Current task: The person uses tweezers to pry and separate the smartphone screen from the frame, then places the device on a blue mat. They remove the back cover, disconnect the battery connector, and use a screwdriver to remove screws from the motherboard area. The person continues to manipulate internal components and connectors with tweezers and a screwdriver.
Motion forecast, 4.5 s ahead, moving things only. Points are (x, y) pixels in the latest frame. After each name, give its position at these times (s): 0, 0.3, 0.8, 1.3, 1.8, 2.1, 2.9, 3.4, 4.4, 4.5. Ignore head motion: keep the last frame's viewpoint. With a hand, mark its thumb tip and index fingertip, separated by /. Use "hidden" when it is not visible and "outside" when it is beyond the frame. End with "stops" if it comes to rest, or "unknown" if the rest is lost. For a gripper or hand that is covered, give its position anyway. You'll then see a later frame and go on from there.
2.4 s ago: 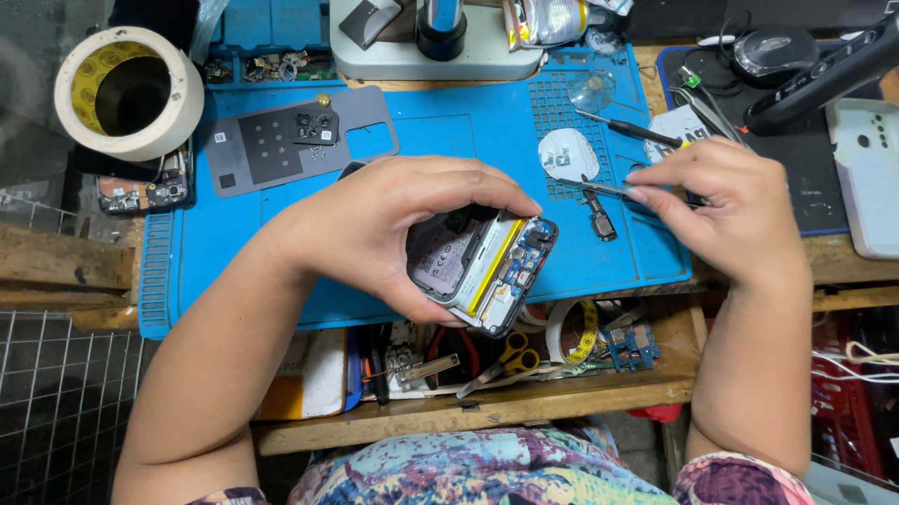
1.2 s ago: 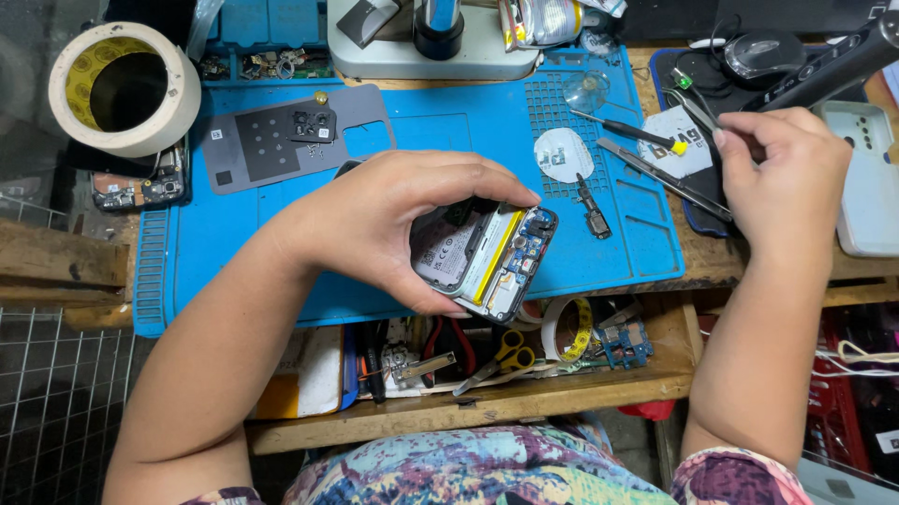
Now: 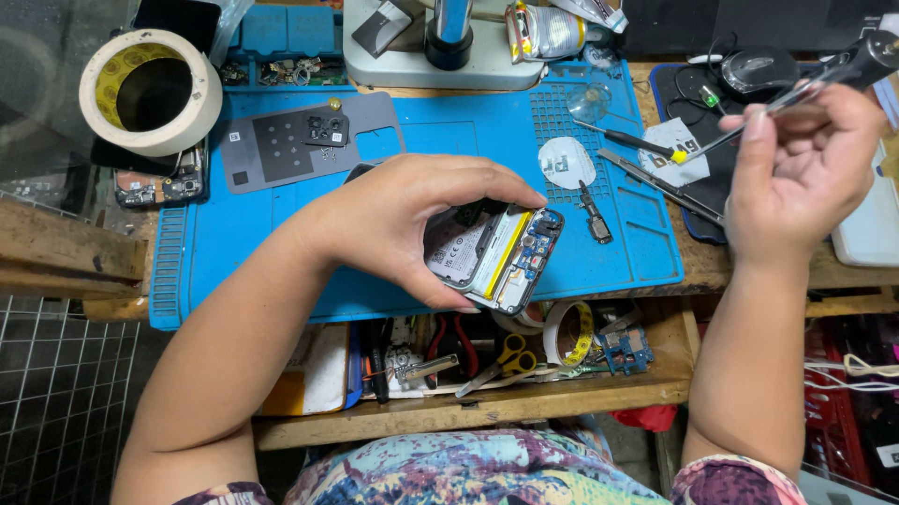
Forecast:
opened smartphone: (489, 252) (490, 253) (488, 260) (489, 270) (489, 274) (489, 279) (487, 290) stops
curved metal tweezers: (766, 112) (687, 200) (644, 245) (657, 247) (661, 252) (644, 249) (604, 254) stops
left hand: (465, 310)/(538, 204) (465, 310)/(537, 203) (463, 312)/(539, 213) (463, 323)/(542, 226) (464, 327)/(543, 234) (466, 328)/(541, 240) (460, 336)/(543, 255) stops
right hand: (756, 132)/(793, 111) (653, 203)/(725, 190) (604, 260)/(615, 268) (608, 267)/(614, 277) (602, 278)/(600, 288) (595, 282)/(596, 283) (582, 289)/(585, 285) (572, 296)/(576, 289) (575, 282)/(581, 281) (578, 279)/(585, 281)

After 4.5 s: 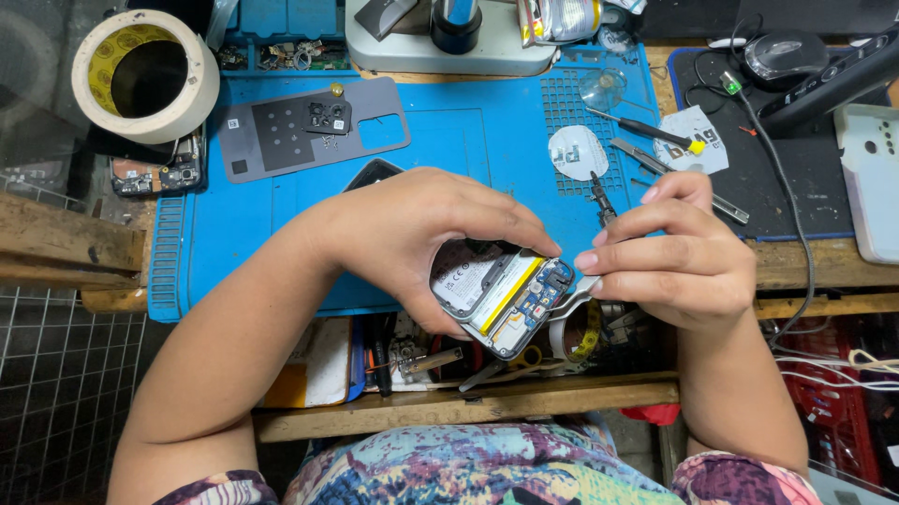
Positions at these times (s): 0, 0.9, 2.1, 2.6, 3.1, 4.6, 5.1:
curved metal tweezers: (618, 255) (606, 255) (644, 250) (665, 274) (646, 264) (617, 254) (648, 260)
right hand: (589, 279)/(597, 281) (582, 293)/(584, 290) (607, 283)/(606, 286) (614, 301)/(606, 307) (598, 297)/(596, 303) (593, 284)/(600, 286) (610, 287)/(607, 297)

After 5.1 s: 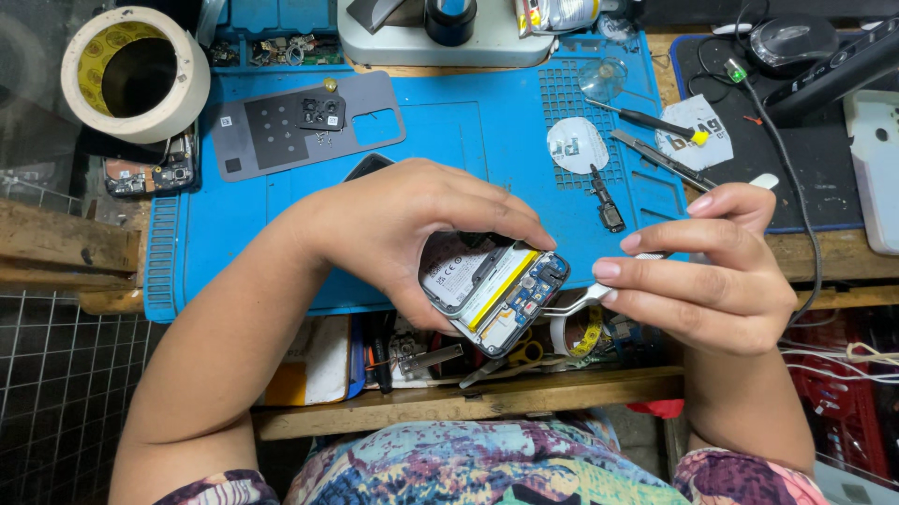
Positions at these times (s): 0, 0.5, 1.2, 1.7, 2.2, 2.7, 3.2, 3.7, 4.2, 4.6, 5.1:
curved metal tweezers: (649, 258) (654, 263) (661, 278) (626, 257) (609, 256) (630, 255) (610, 255) (621, 255) (639, 250) (659, 272) (625, 262)
right hand: (610, 287)/(606, 296) (603, 301)/(603, 306) (609, 306)/(596, 310) (591, 295)/(590, 297) (584, 286)/(590, 289) (598, 286)/(594, 291) (584, 289)/(586, 293) (594, 284)/(599, 286) (604, 282)/(608, 290) (613, 300)/(602, 305) (590, 295)/(586, 298)

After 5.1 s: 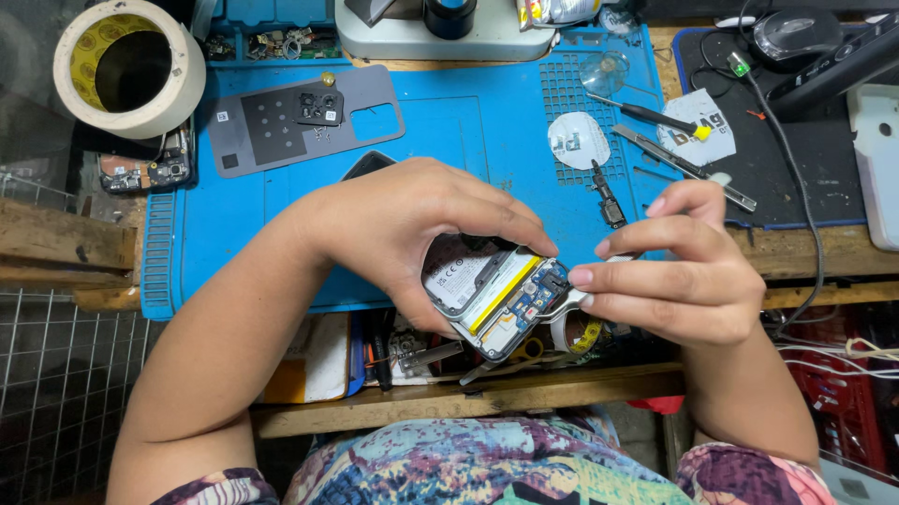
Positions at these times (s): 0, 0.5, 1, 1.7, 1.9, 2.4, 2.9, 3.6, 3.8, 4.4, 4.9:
opened smartphone: (486, 286) (486, 286) (491, 274) (467, 191) (456, 186) (456, 194) (451, 201) (466, 231) (475, 249) stops
curved metal tweezers: (625, 258) (608, 252) (788, 123) (772, 172) stops
charging cable with green-lit plug: (740, 66) (740, 66) (740, 66) (740, 66) (740, 66) (740, 66) (740, 66) (676, 202) (672, 205) (636, 204) (625, 192)
left hand: (448, 335)/(546, 254) (446, 335)/(547, 254) (460, 326)/(552, 232) (531, 180)/(562, 107) (532, 157)/(559, 122) (522, 170)/(557, 127) (516, 186)/(558, 133) (499, 263)/(577, 174) (498, 299)/(582, 200) (503, 298)/(584, 195) (511, 286)/(580, 189)
right hand: (590, 292)/(586, 295) (586, 282)/(587, 294) (748, 153)/(754, 138) (745, 296)/(749, 296) (729, 360)/(735, 354) (724, 341)/(731, 341) (787, 188)/(790, 173) (735, 183)/(743, 150) (706, 213)/(717, 181) (689, 213)/(676, 182) (649, 202)/(658, 172)

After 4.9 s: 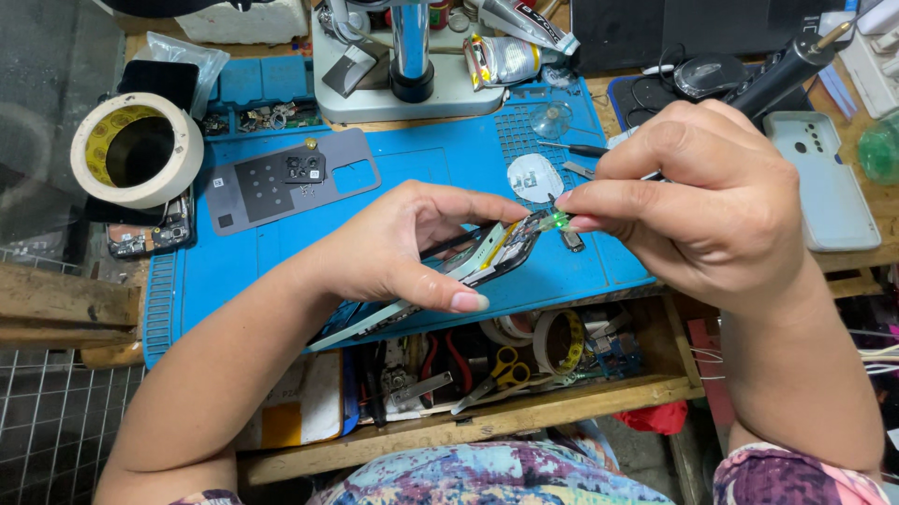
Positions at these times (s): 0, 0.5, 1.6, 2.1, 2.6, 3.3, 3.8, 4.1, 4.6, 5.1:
opened smartphone: (438, 276) (440, 275) (445, 262) (442, 266) (457, 254) (435, 242) (431, 246) stops
charging cable with green-lit plug: (558, 220) (553, 218) (572, 272) (565, 272) (587, 170) (550, 183) (547, 183) (549, 184) (543, 181) (542, 181)
left hand: (473, 307)/(529, 223) (478, 302)/(525, 223) (485, 317)/(536, 220) (486, 319)/(532, 220) (527, 252)/(535, 178) (509, 204)/(505, 236) (508, 204)/(504, 236) stops
right hand: (577, 226)/(573, 201) (578, 221)/(570, 202) (582, 283)/(581, 260) (569, 277)/(571, 257) (687, 222)/(722, 183) (565, 203)/(563, 181) (520, 229)/(535, 171) (506, 261)/(528, 166) (506, 253)/(523, 171) (505, 251)/(521, 174)

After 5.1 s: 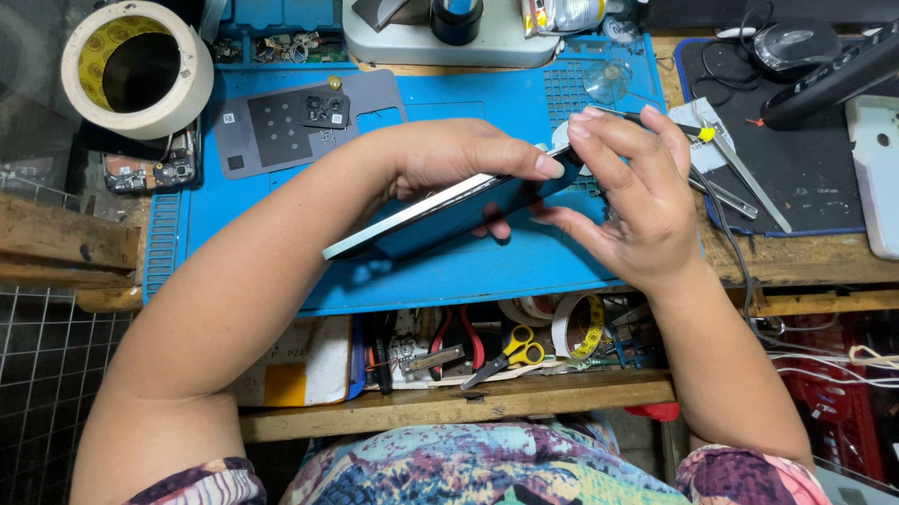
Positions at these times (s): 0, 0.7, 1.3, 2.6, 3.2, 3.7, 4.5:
charging cable with green-lit plug: (593, 146) (593, 147) (591, 147) (592, 146) (590, 147) (593, 147) (623, 152)
left hand: (556, 170)/(535, 210) (555, 167)/(537, 204) (553, 166)/(538, 204) (554, 162)/(537, 201) (555, 163)/(538, 200) (554, 163)/(539, 203) (548, 157)/(539, 191)

